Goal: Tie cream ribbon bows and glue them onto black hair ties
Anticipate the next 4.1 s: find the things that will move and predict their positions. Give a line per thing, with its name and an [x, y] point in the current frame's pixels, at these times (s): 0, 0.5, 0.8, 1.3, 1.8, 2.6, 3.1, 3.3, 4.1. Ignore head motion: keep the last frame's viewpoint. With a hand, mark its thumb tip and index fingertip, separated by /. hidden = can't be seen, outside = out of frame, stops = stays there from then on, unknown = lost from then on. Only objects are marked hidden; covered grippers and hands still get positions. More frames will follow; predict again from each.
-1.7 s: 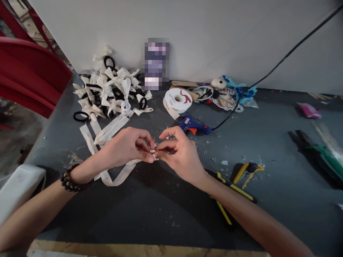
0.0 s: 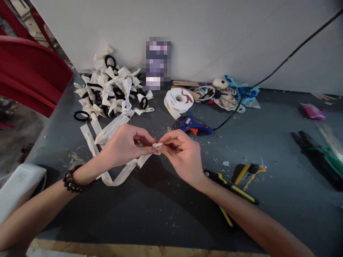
cream ribbon strip: [156, 146] [156, 149] [156, 149] [152, 146] [153, 147] [152, 147] [151, 145] [155, 145] [160, 139]
left hand: [162, 152]/[158, 149] [161, 152]/[154, 149] [162, 153]/[154, 150] [158, 145]/[153, 145] [155, 144]/[151, 145] [158, 145]/[150, 145] [157, 140]/[154, 136] [158, 144]/[155, 137] [155, 134]/[151, 139]
right hand: [155, 147]/[161, 144] [163, 139]/[165, 143] [159, 140]/[164, 142] [153, 148]/[154, 144] [154, 147]/[155, 150] [157, 145]/[156, 141] [156, 146]/[154, 145] [159, 140]/[157, 141] [161, 137]/[160, 139]

